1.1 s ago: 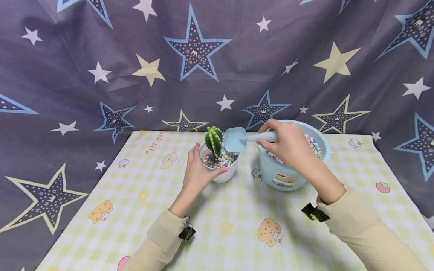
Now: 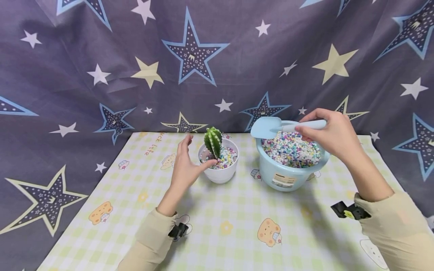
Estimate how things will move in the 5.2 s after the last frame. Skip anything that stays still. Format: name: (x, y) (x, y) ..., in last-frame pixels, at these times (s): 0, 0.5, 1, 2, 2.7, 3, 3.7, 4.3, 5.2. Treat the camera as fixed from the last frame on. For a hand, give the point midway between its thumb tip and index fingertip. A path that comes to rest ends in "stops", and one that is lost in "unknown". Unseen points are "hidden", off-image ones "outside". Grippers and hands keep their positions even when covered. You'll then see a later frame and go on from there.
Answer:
light blue plastic scoop: (282, 128) (293, 128) (306, 132) (328, 145) (320, 156) (318, 156) (314, 156) (310, 155) (312, 152)
left hand: (198, 146) (201, 136) (233, 147) (261, 150) stops
right hand: (293, 126) (303, 126) (316, 127) (331, 132) (321, 151) (321, 151) (323, 152) (321, 155) (327, 154)

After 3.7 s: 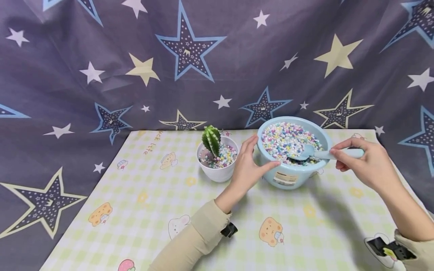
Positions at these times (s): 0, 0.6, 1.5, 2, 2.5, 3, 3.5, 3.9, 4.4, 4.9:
light blue plastic scoop: (316, 154) (312, 153) (314, 150) (318, 148) (316, 147) (311, 147) (300, 148) (288, 148) (277, 150) (267, 155)
left hand: (261, 148) (261, 148) (260, 148) (258, 148) (255, 154) (235, 163) (200, 152) (195, 146) (201, 152) (202, 155)
right hand: (326, 150) (323, 153) (330, 152) (332, 151) (331, 150) (327, 151) (316, 151) (306, 152) (294, 153) (283, 156)

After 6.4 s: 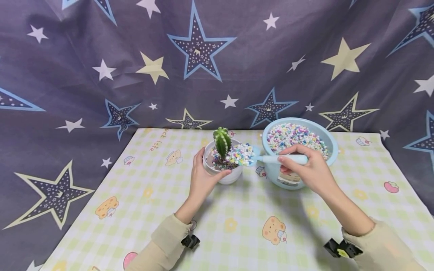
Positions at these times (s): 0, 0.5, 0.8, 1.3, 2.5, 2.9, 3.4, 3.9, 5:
right hand: (273, 156) (269, 154) (269, 154) (267, 154) (265, 152) stops

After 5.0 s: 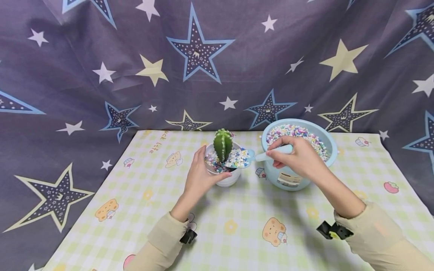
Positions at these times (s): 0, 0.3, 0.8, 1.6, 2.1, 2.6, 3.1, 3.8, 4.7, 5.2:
light blue plastic scoop: (254, 157) (255, 158) (255, 159) (256, 158) (256, 159) (255, 159) (254, 158) (253, 157) (250, 157) (246, 158)
right hand: (262, 153) (262, 152) (262, 152) (263, 152) (263, 153) (262, 152) (260, 152) (259, 151) (256, 150) (251, 148)

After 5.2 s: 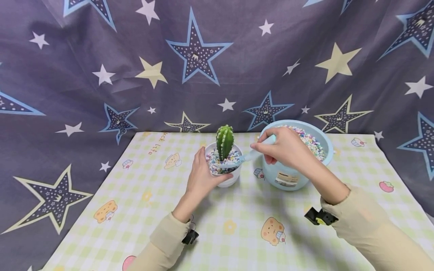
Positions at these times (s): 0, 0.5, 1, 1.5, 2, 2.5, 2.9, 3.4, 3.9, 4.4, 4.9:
light blue plastic scoop: (244, 158) (242, 155) (244, 152) (252, 148) (305, 131) (333, 138) (331, 140) (328, 147) (321, 149) stops
right hand: (249, 148) (247, 143) (251, 138) (265, 135) (312, 122) (328, 122) (327, 131) (332, 139) (327, 141) (329, 144) (329, 145)

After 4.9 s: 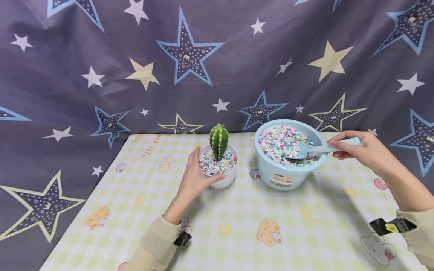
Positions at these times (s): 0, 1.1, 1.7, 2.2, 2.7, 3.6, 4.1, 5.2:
light blue plastic scoop: (313, 150) (316, 147) (313, 142) (305, 144) (282, 150) (252, 160) stops
right hand: (323, 144) (334, 145) (332, 142) (323, 144) (301, 148) (267, 156) (263, 155) (259, 153)

